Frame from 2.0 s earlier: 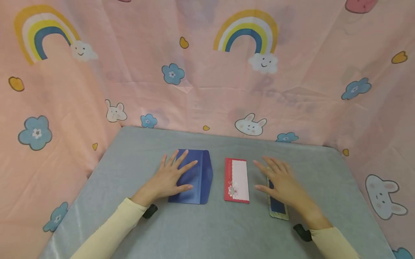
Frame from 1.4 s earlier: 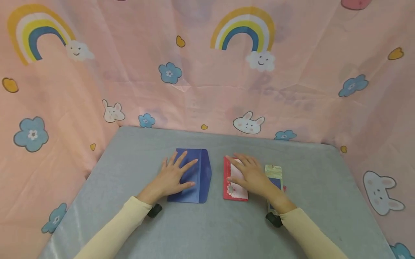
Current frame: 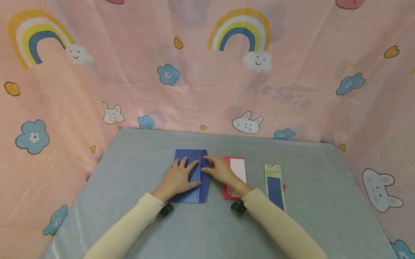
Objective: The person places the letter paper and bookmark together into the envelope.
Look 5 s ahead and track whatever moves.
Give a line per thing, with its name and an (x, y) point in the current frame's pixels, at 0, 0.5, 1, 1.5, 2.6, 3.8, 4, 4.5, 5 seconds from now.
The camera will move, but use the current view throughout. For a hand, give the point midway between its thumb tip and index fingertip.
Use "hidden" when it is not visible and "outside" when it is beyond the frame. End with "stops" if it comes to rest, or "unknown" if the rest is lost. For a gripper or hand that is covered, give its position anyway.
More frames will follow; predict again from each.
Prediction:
right hand: (209, 162) (207, 163) (207, 163) (207, 164) (207, 165) (207, 164) (208, 163) (219, 156) (237, 160)

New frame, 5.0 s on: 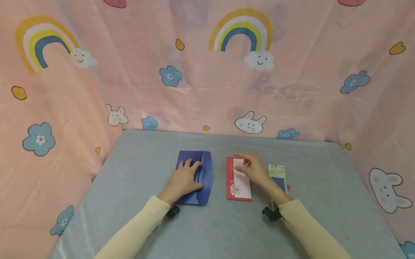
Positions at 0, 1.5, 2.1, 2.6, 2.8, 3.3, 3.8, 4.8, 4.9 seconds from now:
red and white letter paper: (239, 178) (238, 179) (238, 179) (238, 179) (238, 179) (238, 179) (236, 178) (233, 174) (232, 174)
right hand: (240, 161) (246, 171) (246, 171) (247, 171) (247, 171) (248, 170) (248, 169) (245, 164) (245, 164)

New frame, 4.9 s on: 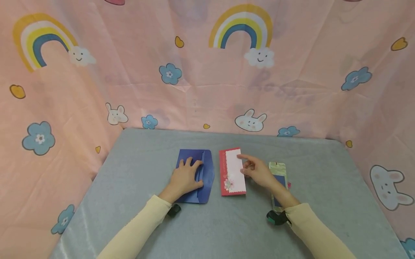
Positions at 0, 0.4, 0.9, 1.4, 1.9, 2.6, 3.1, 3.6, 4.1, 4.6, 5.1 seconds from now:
red and white letter paper: (232, 172) (227, 173) (222, 173) (218, 173) (214, 174) (212, 174) (211, 174) (210, 174) (208, 174) stops
right hand: (245, 163) (240, 163) (235, 163) (230, 164) (227, 165) (226, 165) (224, 165) (224, 166) (220, 165) (218, 163) (217, 164)

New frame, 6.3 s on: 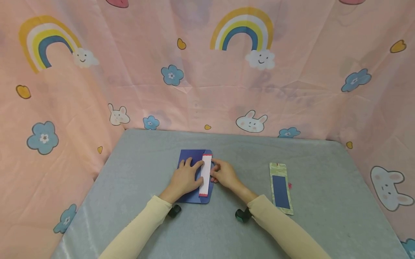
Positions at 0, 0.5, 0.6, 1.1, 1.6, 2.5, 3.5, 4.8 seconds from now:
right hand: (216, 165) (215, 164) (215, 164) (214, 163) (212, 162) (210, 163) stops

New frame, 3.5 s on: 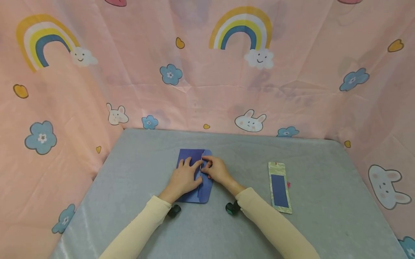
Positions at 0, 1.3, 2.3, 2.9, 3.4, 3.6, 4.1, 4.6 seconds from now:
right hand: (208, 162) (207, 163) (208, 163) (210, 161) (220, 159) (225, 160) (251, 161) (275, 162)

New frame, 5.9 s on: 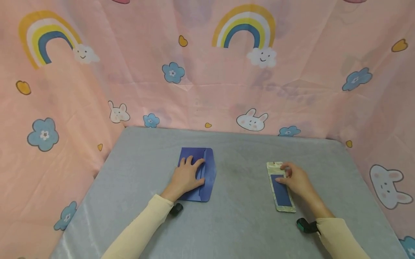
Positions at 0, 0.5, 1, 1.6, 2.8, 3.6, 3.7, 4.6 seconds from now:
green and blue bookmark: (281, 187) (281, 187) (281, 186) (282, 185) (265, 180) (244, 178) (240, 177) (223, 175)
right hand: (284, 173) (283, 173) (281, 171) (280, 172) (266, 165) (245, 166) (243, 166) (228, 162)

